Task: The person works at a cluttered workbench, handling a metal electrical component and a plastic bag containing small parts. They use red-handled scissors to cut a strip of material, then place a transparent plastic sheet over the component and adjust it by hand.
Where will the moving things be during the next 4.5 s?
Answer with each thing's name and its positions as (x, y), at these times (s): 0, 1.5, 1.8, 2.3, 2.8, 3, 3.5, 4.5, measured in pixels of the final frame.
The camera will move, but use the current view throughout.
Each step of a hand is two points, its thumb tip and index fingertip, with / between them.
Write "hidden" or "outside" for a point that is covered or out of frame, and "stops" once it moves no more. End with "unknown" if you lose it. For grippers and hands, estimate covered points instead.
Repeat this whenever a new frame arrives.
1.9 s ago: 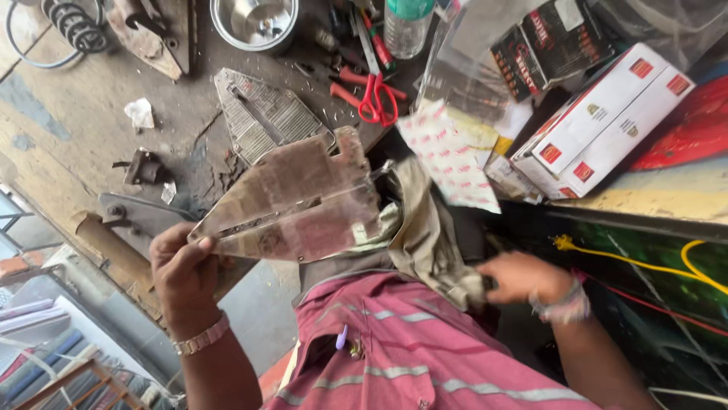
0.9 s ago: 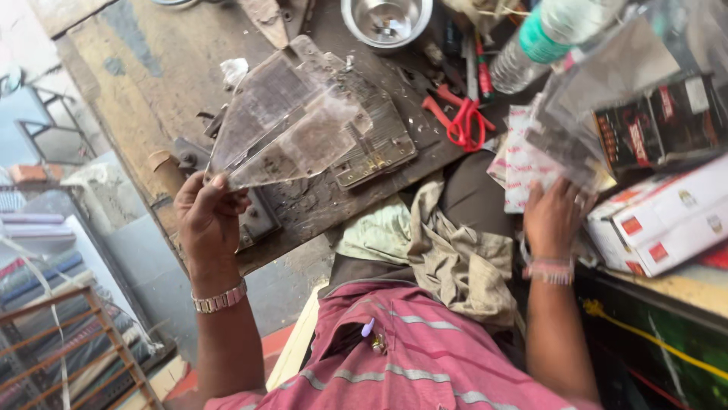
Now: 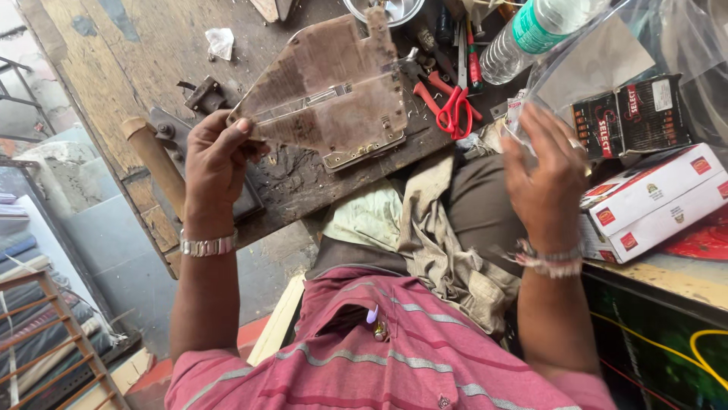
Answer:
brown mica iron heating element plate: (324, 91) (350, 7) (349, 17) (355, 26) (359, 32) (363, 38) (362, 33) (322, 14)
large clear plastic bag with sheets: (603, 68) (607, 53) stops
left hand: (243, 123)/(246, 121) (319, 58)/(326, 47) (319, 67)/(325, 58) (323, 65)/(328, 56) (331, 71)/(337, 59) (334, 74)/(340, 64) (328, 66)/(335, 57) (282, 54)/(277, 39)
right hand: (509, 143)/(527, 116) (376, 63)/(370, 25) (379, 80)/(375, 47) (374, 74)/(373, 36) (370, 86)/(383, 65) (366, 84)/(380, 67) (371, 78)/(376, 53) (395, 46)/(403, 35)

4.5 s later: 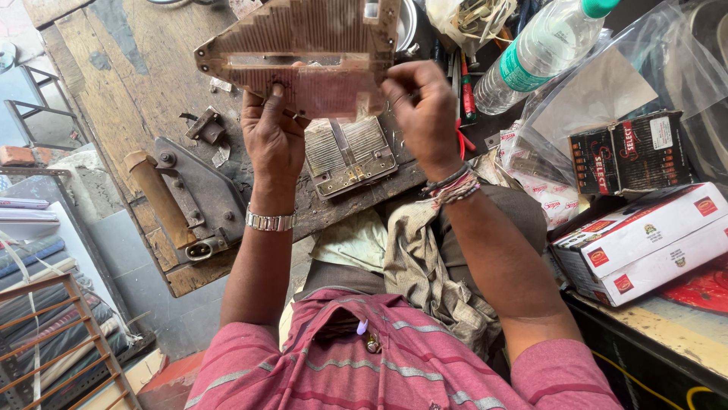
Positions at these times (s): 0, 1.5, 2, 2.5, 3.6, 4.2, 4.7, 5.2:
brown mica iron heating element plate: (307, 57) (344, 56) (353, 55) (350, 52) (218, 72) stops
small transparent rectangular sheet: (332, 93) (350, 99) (352, 103) (347, 99) (361, 113) (371, 125) (366, 132) (370, 138)
left hand: (274, 90)/(270, 76) (314, 76)/(318, 58) (322, 78)/(326, 61) (323, 77)/(328, 63) (326, 114)/(336, 117) (355, 120)/(357, 106) (358, 106)/(362, 105) (366, 113)/(366, 113)
right hand: (384, 82)/(392, 71) (370, 100)/(375, 84) (363, 114)/(371, 93) (366, 121)/(370, 112) (385, 121)/(372, 112) (376, 102)/(375, 90) (380, 108)/(360, 101) (372, 108)/(372, 109)

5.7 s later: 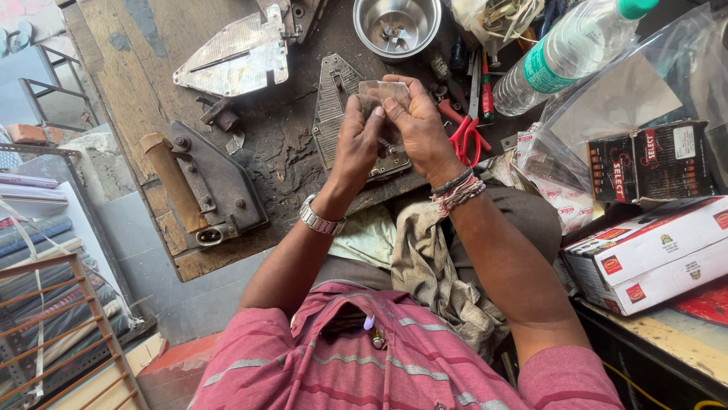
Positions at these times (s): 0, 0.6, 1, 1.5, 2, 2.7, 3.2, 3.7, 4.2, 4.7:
small transparent rectangular sheet: (383, 102) (382, 132) (397, 175) (386, 195) (373, 193) stops
left hand: (380, 107)/(382, 105) (378, 127)/(375, 128) (376, 167)/(362, 149) (369, 164)/(367, 165) (371, 164)/(367, 169) (376, 170)/(371, 168) (374, 160)/(368, 163) stops
right hand: (388, 100)/(384, 83) (392, 121)/(393, 117) (414, 174)/(416, 173) (401, 197)/(415, 190) (384, 192)/(399, 188) (384, 191)/(400, 186) (381, 177)/(397, 173) (388, 177)/(403, 171) (389, 181)/(403, 166) (390, 174)/(392, 170)

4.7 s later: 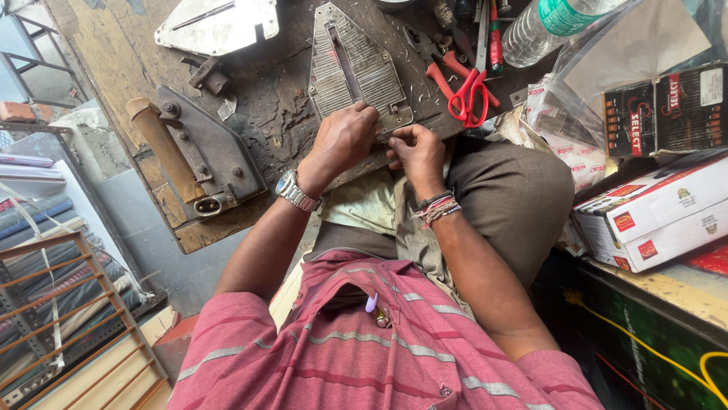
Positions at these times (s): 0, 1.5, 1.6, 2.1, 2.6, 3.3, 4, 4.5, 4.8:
small transparent rectangular sheet: (377, 154) (380, 159) (387, 156) (391, 119) (383, 115) stops
left hand: (376, 126)/(369, 125) (378, 127)/(374, 123) (376, 127)/(368, 111) (374, 110)/(378, 83) (368, 108)/(367, 80) (374, 109)/(363, 75) (332, 90)/(334, 89) (366, 102)/(363, 94) (361, 100)/(358, 82)
right hand: (392, 137)/(393, 133) (401, 155)/(402, 149) (410, 153)/(410, 149) (417, 125)/(415, 120) (399, 130)/(404, 101) (387, 118)/(403, 92) (414, 111)/(407, 97) (409, 112)/(399, 99) (394, 122)/(392, 105)

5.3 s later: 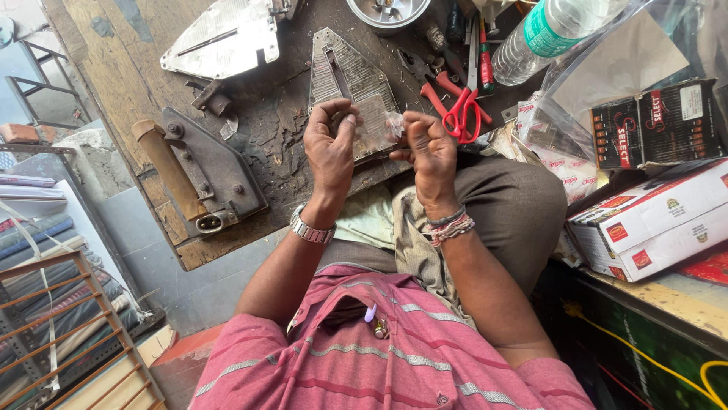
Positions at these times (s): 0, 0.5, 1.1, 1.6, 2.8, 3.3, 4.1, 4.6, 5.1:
small transparent rectangular sheet: (375, 125) (383, 137) (373, 145) (402, 158) (375, 168) (377, 162) (376, 167) (378, 166) (385, 165)
left hand: (350, 116)/(348, 105) (371, 134)/(378, 126) (380, 180)/(391, 165) (366, 157)/(354, 135) (368, 150)/(366, 147) (367, 150)/(368, 152) (367, 150)/(366, 152) (365, 152)/(367, 146) (358, 159)/(367, 145)
right hand: (415, 127)/(406, 120) (399, 131)/(409, 120) (402, 140)/(398, 145) (421, 149)/(422, 144) (386, 153)/(402, 147) (384, 154)/(400, 145) (387, 157)/(399, 154) (390, 153)/(401, 152) (413, 153)/(421, 127)

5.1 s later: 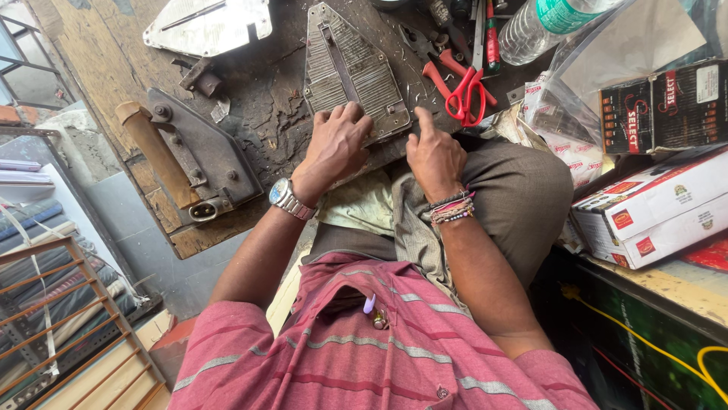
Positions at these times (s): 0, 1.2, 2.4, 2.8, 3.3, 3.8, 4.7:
brown mica iron heating element plate: (212, 17) (250, 21) (345, 50) (337, 70) (355, 93) (346, 100) (349, 86)
long translucent mica flake: hidden hidden hidden hidden (348, 99) (359, 74) hidden
left hand: (356, 142)/(365, 128) (262, 75)/(268, 81) (338, 108)/(337, 88) (316, 96)/(326, 69) (311, 86)/(351, 79) (311, 83)/(329, 71) (323, 72)/(349, 67)
right hand: (413, 136)/(421, 109) (392, 118)/(394, 105) (352, 98)/(361, 66) (351, 98)/(363, 90) (344, 110)/(348, 104) (354, 104)/(347, 94) (349, 127)/(360, 104)

